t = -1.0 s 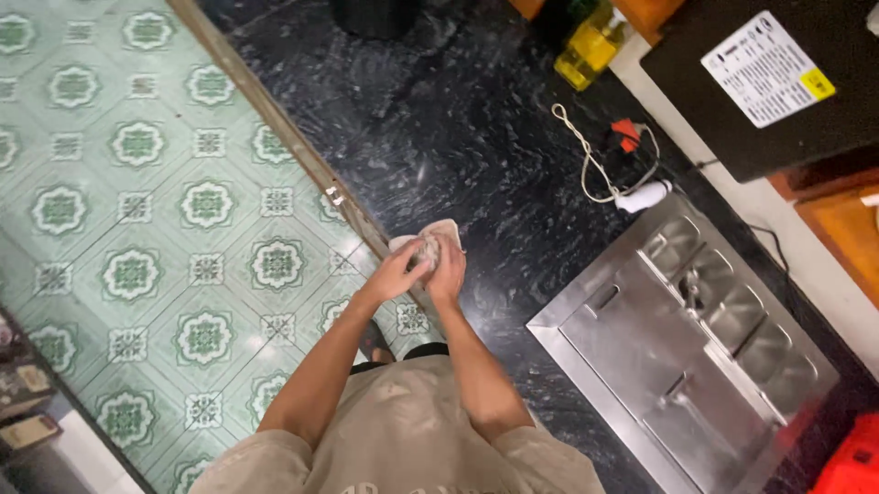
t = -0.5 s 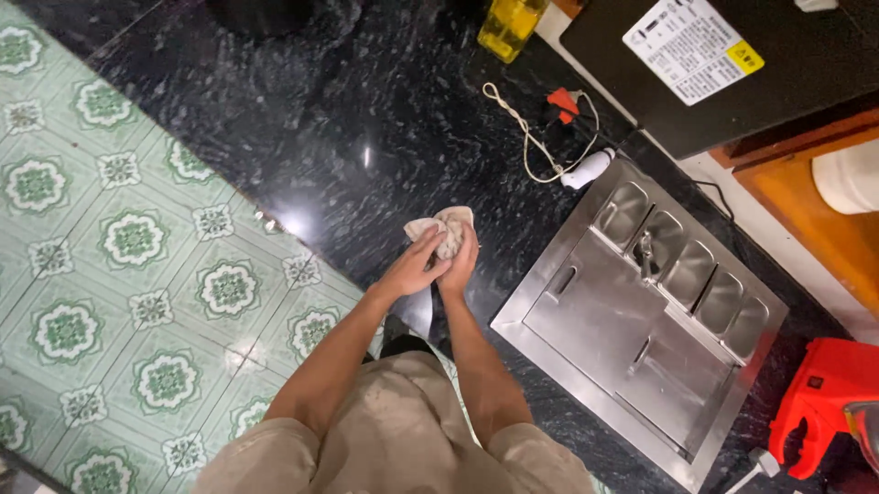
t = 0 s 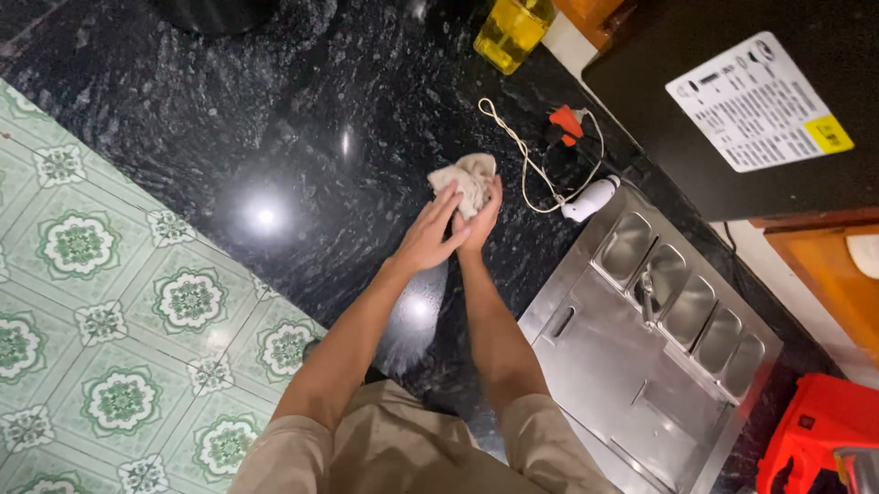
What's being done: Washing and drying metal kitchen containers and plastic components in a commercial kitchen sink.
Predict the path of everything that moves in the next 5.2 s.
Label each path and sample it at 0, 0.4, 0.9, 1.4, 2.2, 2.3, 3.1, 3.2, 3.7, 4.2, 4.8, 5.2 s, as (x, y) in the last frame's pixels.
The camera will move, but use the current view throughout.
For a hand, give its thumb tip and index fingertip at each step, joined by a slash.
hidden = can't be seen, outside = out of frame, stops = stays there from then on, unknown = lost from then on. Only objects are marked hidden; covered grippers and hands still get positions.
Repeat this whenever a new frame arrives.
beige cleaning cloth: (466, 182) (429, 200) (411, 222) (420, 227) (405, 236) (414, 239) (433, 198) (435, 186) (434, 75) (474, 115) stops
long white plastic tube: hidden hidden hidden hidden outside outside outside outside outside outside (486, 39) (504, 170)
left hand: (467, 232)/(457, 194) (435, 233)/(423, 205) (420, 254)/(401, 222) (418, 252)/(398, 226) (406, 258)/(394, 228) (408, 262)/(399, 233) (416, 236)/(418, 206) (413, 208)/(419, 176) (388, 53)/(404, 43) outside (472, 33)/(481, 6) (507, 192)/(529, 165)
right hand: (459, 194)/(489, 181) (426, 223)/(446, 192) (413, 231)/(423, 221) (420, 245)/(428, 229) (403, 250)/(408, 233) (407, 254)/(415, 233) (413, 217)/(434, 191) (414, 192)/(436, 169) (406, 90)/(457, 55) (406, 26)/(435, 11) (474, 32)/(497, 40) (440, 153)/(484, 163)

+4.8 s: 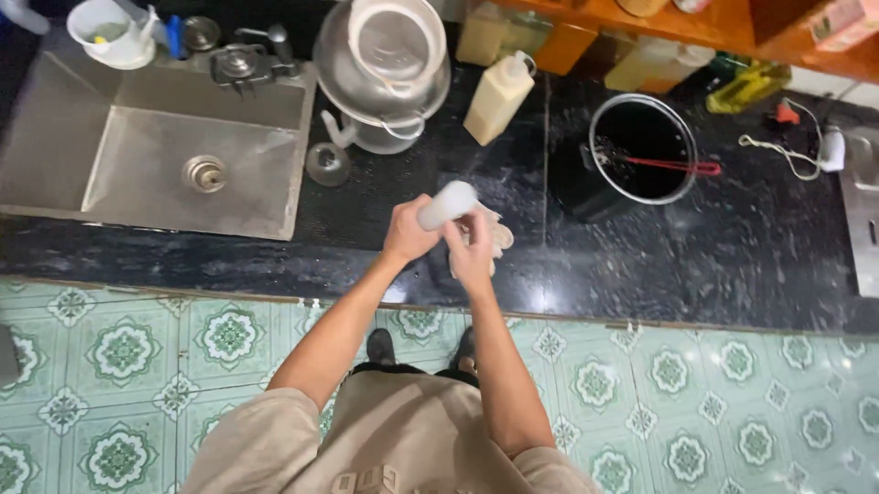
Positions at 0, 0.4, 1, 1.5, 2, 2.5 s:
long white plastic tube: (445, 207) (536, 239) (563, 254) (618, 254) (690, 248) (676, 211)
left hand: (446, 223)/(435, 212) (558, 254)/(549, 233) (620, 247)/(622, 228) (626, 301)/(623, 291) (689, 306)/(689, 279) (666, 271)/(658, 241)
right hand: (449, 224)/(459, 212) (506, 277)/(525, 251) (543, 295)/(558, 294) (593, 311)/(612, 305) (655, 322)/(656, 320) (663, 279)/(668, 269)

